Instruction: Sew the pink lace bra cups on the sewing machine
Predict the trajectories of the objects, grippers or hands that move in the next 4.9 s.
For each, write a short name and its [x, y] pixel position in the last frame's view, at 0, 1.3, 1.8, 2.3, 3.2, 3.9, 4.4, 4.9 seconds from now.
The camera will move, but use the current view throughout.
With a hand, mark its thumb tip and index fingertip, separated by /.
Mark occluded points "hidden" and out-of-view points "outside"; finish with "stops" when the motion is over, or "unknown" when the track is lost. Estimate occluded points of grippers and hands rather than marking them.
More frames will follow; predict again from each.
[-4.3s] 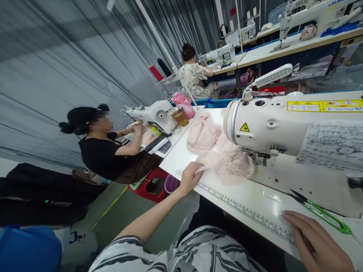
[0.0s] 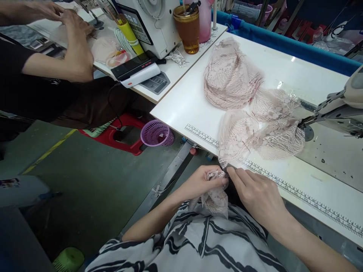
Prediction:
chain of pink lace bra cups: [248, 136] [319, 6] [263, 29] [234, 41] stops
green thread snips: [227, 173] hidden hidden [319, 190] [338, 156] [356, 166] stops
pink lace bra cup: hidden hidden hidden hidden [241, 84] [231, 77] [293, 174] [289, 154]
left hand: [229, 179]/[221, 184] outside unknown

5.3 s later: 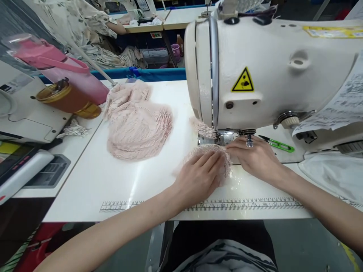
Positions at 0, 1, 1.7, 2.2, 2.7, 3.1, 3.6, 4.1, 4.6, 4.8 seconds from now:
pink lace bra cup: [210, 162] [202, 151] [201, 148] [201, 148] [205, 145] [204, 147] [204, 158] stops
left hand: [219, 174]/[227, 159] [210, 156]/[218, 144] [210, 155]/[218, 143] [211, 155]/[218, 143] [218, 161]/[214, 151] [201, 180]/[207, 176] [215, 136]/[213, 140] [217, 137]/[215, 140] [215, 138]/[213, 141] [213, 137]/[210, 142]
right hand: [243, 149]/[228, 152] [238, 150]/[224, 147] [238, 150]/[224, 146] [239, 149]/[224, 146] [233, 151]/[222, 151] [233, 151]/[221, 152] [226, 141]/[231, 150] [222, 139]/[227, 146] [222, 137]/[232, 145] [221, 138]/[228, 143]

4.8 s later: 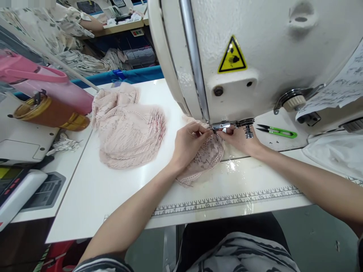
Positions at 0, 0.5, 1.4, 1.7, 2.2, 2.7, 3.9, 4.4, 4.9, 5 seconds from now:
pink lace bra cup: [204, 156] [204, 156] [200, 156] [201, 149] [205, 144] [205, 143] [203, 144] [202, 143] [199, 142] [199, 143]
left hand: [210, 133]/[208, 138] [211, 132]/[211, 135] [199, 133]/[201, 134] [202, 187]/[199, 171] [202, 160]/[201, 157] [202, 146]/[206, 158] [205, 154]/[216, 141] [200, 152]/[216, 140] [202, 149]/[214, 137] [204, 149]/[214, 137]
right hand: [219, 132]/[227, 136] [219, 132]/[225, 135] [227, 138]/[227, 140] [229, 150]/[219, 148] [228, 149]/[224, 151] [227, 148]/[219, 148] [224, 151]/[216, 152] [218, 152]/[213, 152] [220, 149]/[212, 149] [221, 148]/[212, 149]

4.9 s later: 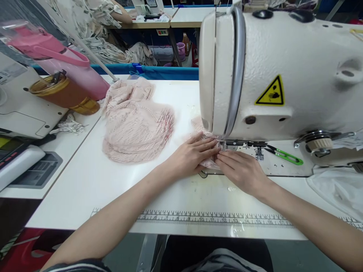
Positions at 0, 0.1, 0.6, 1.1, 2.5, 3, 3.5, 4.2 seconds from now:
pink lace bra cup: [204, 151] [204, 151] [206, 150] [207, 149] [202, 145] stops
left hand: [206, 159]/[221, 149] [208, 159]/[220, 149] [213, 162]/[218, 148] [214, 161]/[219, 149] [211, 162]/[218, 153] [211, 160]/[217, 152] [213, 161]/[218, 151] [216, 161]/[221, 151]
right hand: [224, 162]/[216, 161] [226, 162]/[216, 161] [230, 160]/[221, 159] [234, 156]/[226, 155] [222, 160]/[218, 161] [225, 159]/[218, 159] [233, 157]/[221, 157] [235, 152]/[228, 150]

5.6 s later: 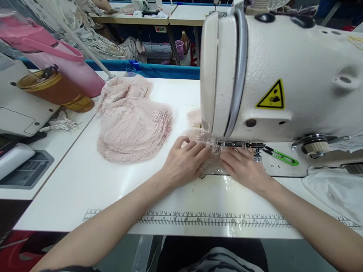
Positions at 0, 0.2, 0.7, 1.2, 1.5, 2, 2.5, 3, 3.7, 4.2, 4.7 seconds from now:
left hand: [203, 155]/[211, 152] [209, 164]/[200, 170] [211, 170]/[199, 178] [212, 176]/[220, 155] [207, 171]/[219, 155] [205, 168]/[219, 154] [209, 169]/[219, 152] [212, 170]/[219, 152] [212, 166]/[222, 157] [208, 162]/[216, 157] [207, 159]/[214, 152]
right hand: [229, 157]/[223, 160] [225, 165]/[218, 166] [218, 176]/[217, 179] [218, 176]/[215, 177] [215, 176]/[210, 178] [213, 175]/[207, 177] [221, 170]/[214, 174] [229, 164]/[219, 168] [230, 160]/[224, 162] [226, 162]/[215, 166] [224, 161]/[216, 161]

